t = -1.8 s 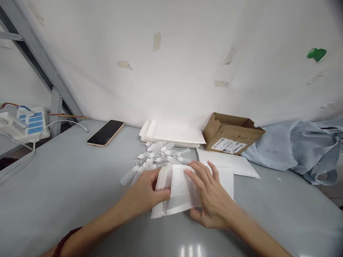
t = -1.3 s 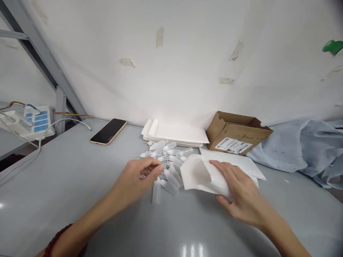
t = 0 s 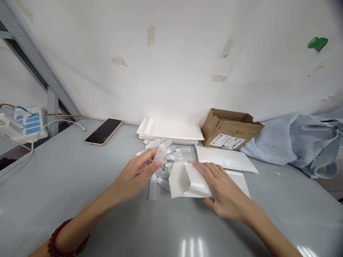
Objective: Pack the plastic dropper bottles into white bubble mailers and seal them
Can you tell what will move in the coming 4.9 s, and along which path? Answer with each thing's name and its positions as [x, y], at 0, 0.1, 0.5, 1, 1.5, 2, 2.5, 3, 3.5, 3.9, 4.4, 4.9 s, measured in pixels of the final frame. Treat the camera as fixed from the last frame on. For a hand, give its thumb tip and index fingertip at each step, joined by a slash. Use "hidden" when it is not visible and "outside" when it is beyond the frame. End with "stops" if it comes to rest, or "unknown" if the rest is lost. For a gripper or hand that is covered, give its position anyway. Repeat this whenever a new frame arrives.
white bubble mailer: [208, 183] [207, 183] [205, 188] [204, 192] [204, 180] [205, 181] [203, 186] [202, 188] [202, 192] [205, 183] [207, 182] [203, 189]
clear plastic dropper bottle: [160, 153] [166, 164] [171, 172] hidden hidden hidden hidden hidden hidden hidden hidden hidden
clear plastic dropper bottle: hidden hidden [149, 166] [149, 166] [149, 166] [149, 169] [158, 170] [169, 172] hidden hidden hidden hidden
clear plastic dropper bottle: hidden hidden [152, 145] [152, 145] [152, 145] [152, 145] [152, 145] [152, 145] [152, 145] [152, 145] [156, 150] [168, 172]
left hand: [161, 160]/[167, 155] [164, 167]/[171, 158] [176, 189]/[184, 183] [175, 199]/[176, 218] [135, 165]/[152, 164] [141, 165]/[150, 166] [166, 182]/[173, 177] [166, 182]/[168, 187] [171, 196]/[170, 215] [145, 151]/[147, 144] [145, 147]/[146, 147] [170, 184]/[175, 191]
right hand: [209, 194]/[193, 167] [208, 195]/[191, 168] [201, 202]/[185, 171] [198, 204]/[184, 173] [205, 190]/[194, 162] [203, 193]/[192, 164] [201, 198]/[188, 167] [198, 199]/[187, 168] [197, 203]/[183, 172] [203, 192]/[194, 162] [203, 191]/[195, 161] [198, 197]/[187, 167]

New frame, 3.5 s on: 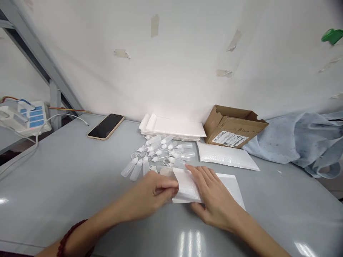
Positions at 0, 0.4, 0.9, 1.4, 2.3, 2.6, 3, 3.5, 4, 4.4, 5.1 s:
white bubble mailer: [203, 188] [206, 179] [208, 178] [204, 184] [204, 190] [202, 187] [197, 196] [198, 200] [196, 193] [205, 192] [241, 195]
clear plastic dropper bottle: [153, 141] [153, 141] [158, 145] [170, 167] hidden hidden hidden hidden hidden hidden hidden
left hand: [172, 190]/[172, 208] [147, 146]/[149, 139] [147, 142]/[148, 143] [172, 178]/[176, 185] [172, 185]/[173, 195] [169, 170]/[166, 164] [174, 190]/[173, 190] [172, 197]/[171, 188] [165, 175]/[164, 180] [168, 174]/[170, 186] [187, 180]/[192, 185]
right hand: [197, 198]/[184, 168] [204, 187]/[195, 158] [204, 186]/[197, 157] [198, 192]/[188, 163] [196, 202]/[183, 169] [201, 199]/[188, 165] [196, 209]/[182, 173] [192, 213]/[178, 176] [182, 201]/[168, 186] [183, 199]/[174, 187] [216, 194]/[199, 183]

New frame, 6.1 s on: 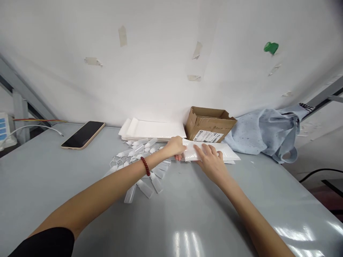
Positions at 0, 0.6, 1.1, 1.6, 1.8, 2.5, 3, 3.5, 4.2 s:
white bubble mailer: [156, 128] [156, 128] [156, 128] [156, 129] [160, 129] [171, 156] [175, 193] [189, 186] [193, 185]
left hand: [190, 151]/[187, 150] [188, 153]/[184, 151] [165, 136]/[163, 131] [158, 134]/[159, 138] [160, 132]/[160, 137] [135, 149]/[137, 141] [150, 179]/[140, 183] [149, 168]/[146, 174] [152, 182]/[154, 182]
right hand: [197, 157]/[195, 146] [199, 157]/[191, 145] [193, 160]/[190, 142] [194, 161]/[190, 145] [195, 157]/[195, 142] [191, 164]/[180, 152] [168, 206]/[159, 169] [181, 182]/[172, 159] [184, 187]/[174, 157]

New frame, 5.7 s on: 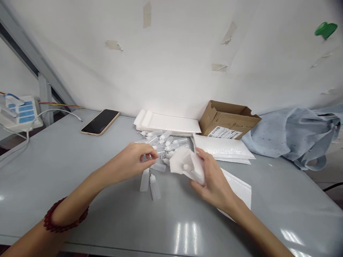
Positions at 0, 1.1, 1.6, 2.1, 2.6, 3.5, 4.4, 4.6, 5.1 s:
white bubble mailer: [211, 180] [211, 180] [210, 185] [213, 179] [209, 181] [208, 190] [207, 193] [207, 194] [208, 197]
clear plastic dropper bottle: [158, 167] [163, 160] hidden hidden hidden hidden hidden hidden hidden
clear plastic dropper bottle: [145, 180] [145, 180] [145, 180] [130, 179] [129, 178] [169, 175] hidden hidden hidden
left hand: [157, 161]/[157, 162] [165, 165]/[169, 159] [177, 175]/[183, 179] [143, 166]/[140, 169] [143, 167]/[136, 170] [172, 172]/[172, 177] [175, 185]/[170, 195] [171, 182]/[171, 192] [171, 190]/[174, 200]
right hand: [196, 178]/[195, 149] [192, 181]/[190, 152] [187, 188]/[182, 158] [194, 179]/[193, 151] [191, 182]/[189, 153] [186, 191]/[181, 160] [184, 197]/[176, 164] [183, 197]/[174, 165] [182, 203]/[171, 169]

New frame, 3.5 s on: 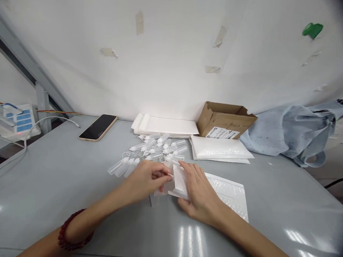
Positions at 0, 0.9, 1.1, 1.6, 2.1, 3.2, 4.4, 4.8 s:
white bubble mailer: [206, 191] [204, 194] [203, 196] [205, 198] [205, 188] [215, 191] [218, 195] [252, 174]
left hand: [170, 175]/[170, 180] [173, 188]/[169, 198] [170, 185]/[170, 195] [170, 193]/[173, 204] [168, 171]/[165, 170] [173, 189]/[173, 195] [173, 207]/[181, 194] [196, 162]/[191, 172]
right hand: [185, 193]/[178, 162] [183, 200]/[173, 167] [182, 200]/[171, 168] [181, 206]/[168, 172] [191, 196]/[181, 160] [185, 191]/[177, 185] [188, 203]/[173, 182] [212, 157]/[216, 164]

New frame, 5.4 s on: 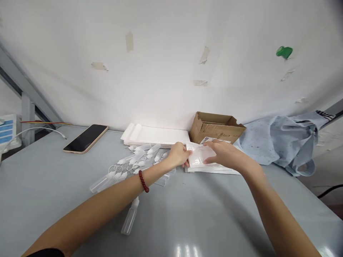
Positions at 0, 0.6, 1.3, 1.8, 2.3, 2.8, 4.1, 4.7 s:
white bubble mailer: [215, 156] [211, 156] [212, 156] [207, 157] stops
white bubble mailer: [159, 135] [158, 134] [155, 128] [161, 132] [165, 137] [177, 199] [186, 193] [188, 203]
clear plastic dropper bottle: [130, 218] [130, 218] [130, 218] [130, 218] [130, 218] hidden [123, 221] [148, 194]
left hand: [194, 154]/[191, 157] [166, 143]/[164, 143] [161, 125]/[160, 129] [176, 133]/[177, 143] [125, 126]/[129, 132] [152, 201]/[157, 205] [133, 200]/[141, 194] [157, 193]/[162, 195]
right hand: [207, 158]/[203, 147] [207, 158]/[203, 146] [201, 157]/[201, 147] [199, 137]/[192, 137] [205, 150]/[203, 157] [182, 226]/[164, 174] [186, 206]/[173, 173] [178, 211]/[170, 172]

